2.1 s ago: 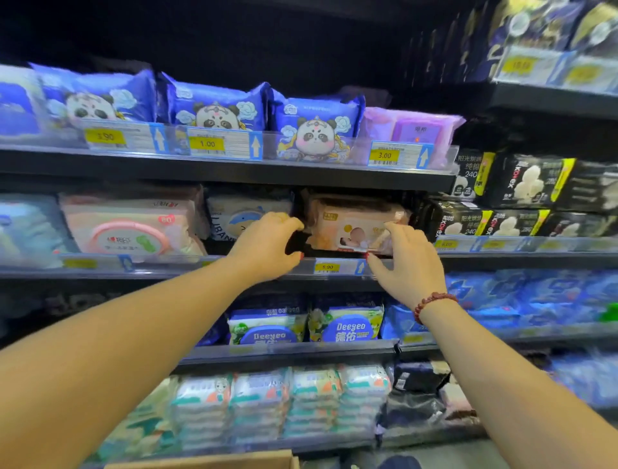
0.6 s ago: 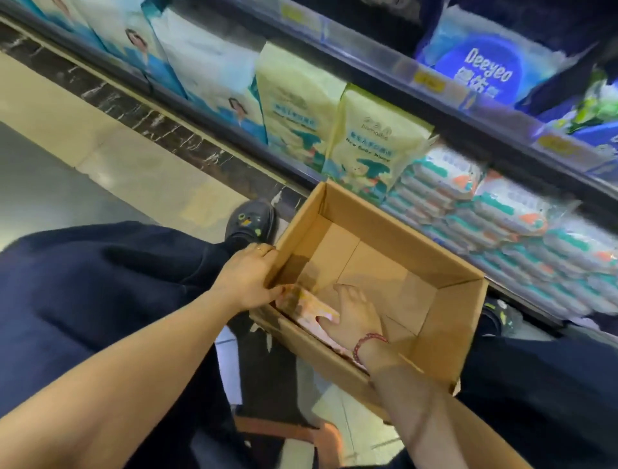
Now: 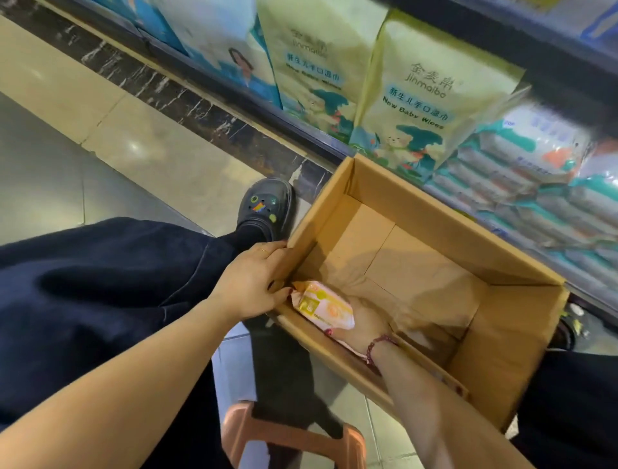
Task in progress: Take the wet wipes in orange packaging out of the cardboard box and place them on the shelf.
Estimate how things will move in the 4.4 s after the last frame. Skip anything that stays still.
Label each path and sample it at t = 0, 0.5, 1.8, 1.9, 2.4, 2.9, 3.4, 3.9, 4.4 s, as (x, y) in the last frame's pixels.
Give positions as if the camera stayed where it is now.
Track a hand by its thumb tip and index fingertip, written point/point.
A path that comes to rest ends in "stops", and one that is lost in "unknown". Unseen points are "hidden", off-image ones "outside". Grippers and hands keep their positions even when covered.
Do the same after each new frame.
cardboard box: (415, 290) (408, 301) (386, 295) stops
orange wet wipes pack: (323, 308) (330, 316) (346, 299) (347, 294) (350, 296) (348, 293) (347, 290) (345, 289) (382, 277)
orange wet wipes pack: (401, 371) (401, 371) (413, 377) (410, 372) (413, 351) (416, 337) (422, 319) (421, 311) (488, 315)
left hand: (293, 287)/(294, 246) (297, 290)/(293, 248) (344, 284)/(330, 264) (342, 282)/(329, 264) (356, 290)/(332, 265) (351, 287)/(332, 267) (349, 286)/(331, 267) (345, 282)/(329, 263) (373, 248)/(348, 215)
right hand: (323, 330)/(342, 304) (329, 330)/(337, 311) (417, 383)/(413, 357) (407, 386)/(408, 346) (414, 358)/(431, 344) (412, 363)/(433, 337) (428, 334)/(441, 327) (421, 320)/(433, 316) (494, 331)/(516, 299)

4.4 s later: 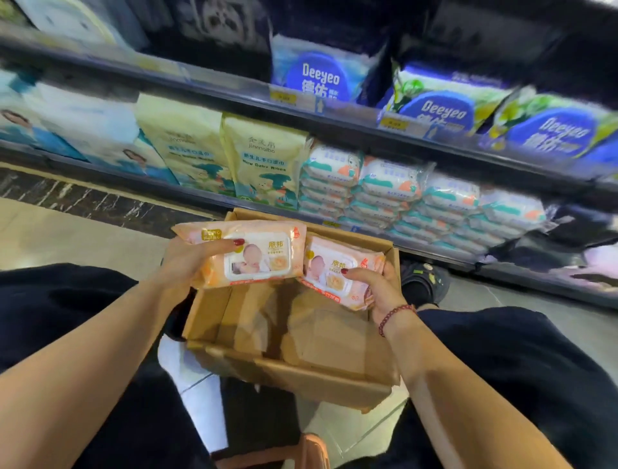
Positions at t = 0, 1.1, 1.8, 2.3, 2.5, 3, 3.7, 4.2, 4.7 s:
orange wet wipes pack: (246, 253) hidden hidden hidden hidden hidden hidden hidden outside
orange wet wipes pack: (340, 271) outside hidden hidden hidden hidden outside hidden hidden
left hand: (243, 243)/(228, 232) outside unknown
right hand: (340, 276)/(355, 257) outside unknown

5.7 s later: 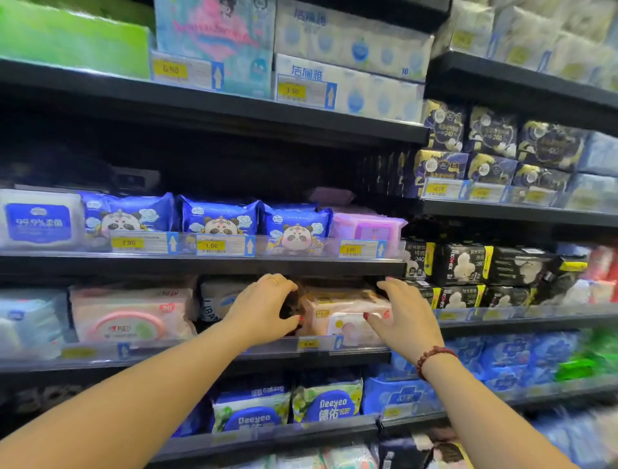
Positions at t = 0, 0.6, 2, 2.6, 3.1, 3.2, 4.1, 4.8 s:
blue panda wipes pack: (127, 220) (127, 220) (150, 223) (161, 227) (168, 227) (170, 229) (146, 227) (146, 227)
left hand: (305, 313)/(301, 278) (101, 266)/(107, 202) (111, 225)/(117, 170) (138, 227)/(134, 208) (142, 226)/(139, 200) (144, 226)/(140, 204) (191, 219)/(184, 186) (216, 225)/(200, 195)
right hand: (366, 313)/(377, 282) (215, 281)/(224, 223) (136, 210)/(163, 177) (139, 211)/(162, 177) (140, 212)/(164, 181) (143, 213)/(167, 182) (231, 219)/(258, 198) (213, 227)/(257, 195)

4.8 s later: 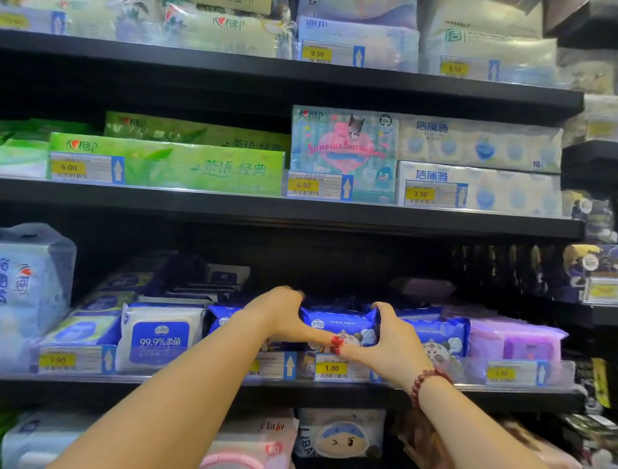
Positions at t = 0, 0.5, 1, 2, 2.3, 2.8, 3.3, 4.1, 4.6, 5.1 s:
blue panda wipes pack: (340, 331) (340, 330) (341, 333) (330, 339) stops
blue panda wipes pack: (442, 343) (442, 343) (442, 343) (442, 343) (420, 345) stops
light blue wipes pack: (53, 440) (53, 440) (53, 440) (53, 440) (53, 440) (53, 440) (53, 440) (53, 440) (53, 440) outside
left hand: (335, 341)/(303, 299) (333, 339)/(311, 300) (336, 342)/(328, 304) (355, 332)/(353, 297) (404, 339)/(396, 296) (405, 342)/(403, 302) (393, 337)/(388, 313) (274, 447)/(280, 395) outside outside/(23, 436)
right hand: (333, 344)/(371, 300) (333, 344)/(372, 298) (333, 344)/(372, 299) (412, 330)/(422, 299) (414, 339)/(420, 296) (412, 342)/(426, 317) (413, 344)/(421, 314) (363, 464)/(365, 395) outside outside/(123, 439)

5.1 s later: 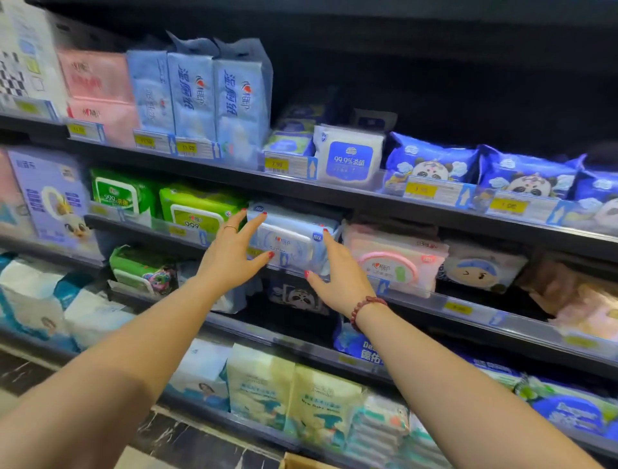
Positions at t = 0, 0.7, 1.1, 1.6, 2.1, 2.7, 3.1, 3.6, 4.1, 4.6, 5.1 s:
orange wet wipes pack: (594, 317) (594, 317) (594, 317) (594, 317) (594, 317) (594, 317) (594, 317) (594, 317) outside (610, 326) outside
pink wipes pack: (396, 259) (396, 259) (396, 259) (394, 257) (391, 252) (389, 248) (399, 249) stops
left hand: (271, 251)/(264, 211) (285, 236)/(276, 211) (288, 239)/(275, 214) (373, 260)/(366, 236) (368, 249)/(356, 235) (368, 237)/(366, 222) (372, 247)/(359, 248) (542, 311)/(541, 277) (604, 321)/outside (610, 316)/outside (608, 345)/(616, 308)
right hand: (307, 270)/(323, 226) (316, 243)/(329, 219) (323, 249)/(326, 225) (403, 269)/(427, 249) (408, 263)/(419, 260) (407, 252)/(423, 242) (438, 275)/(449, 258) outside outside outside outside

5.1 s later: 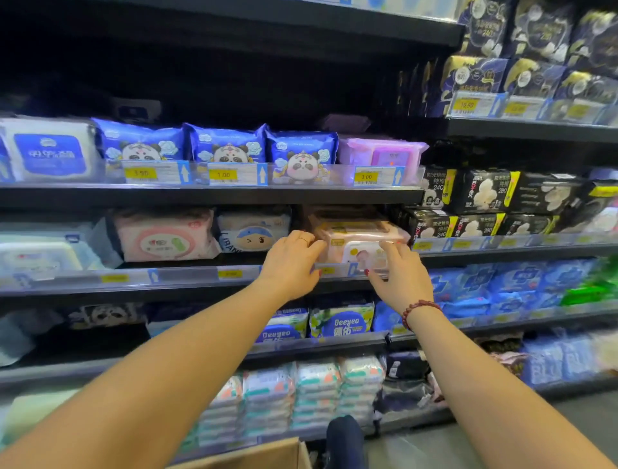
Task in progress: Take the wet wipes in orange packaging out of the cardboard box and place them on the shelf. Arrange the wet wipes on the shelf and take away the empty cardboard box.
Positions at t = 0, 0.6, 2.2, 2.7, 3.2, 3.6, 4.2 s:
cardboard box: (246, 457) (246, 457) hidden hidden outside outside outside
left hand: (319, 267)/(324, 239) (162, 404)/(160, 357) unknown
right hand: (369, 268)/(381, 245) (274, 362)/(287, 318) unknown

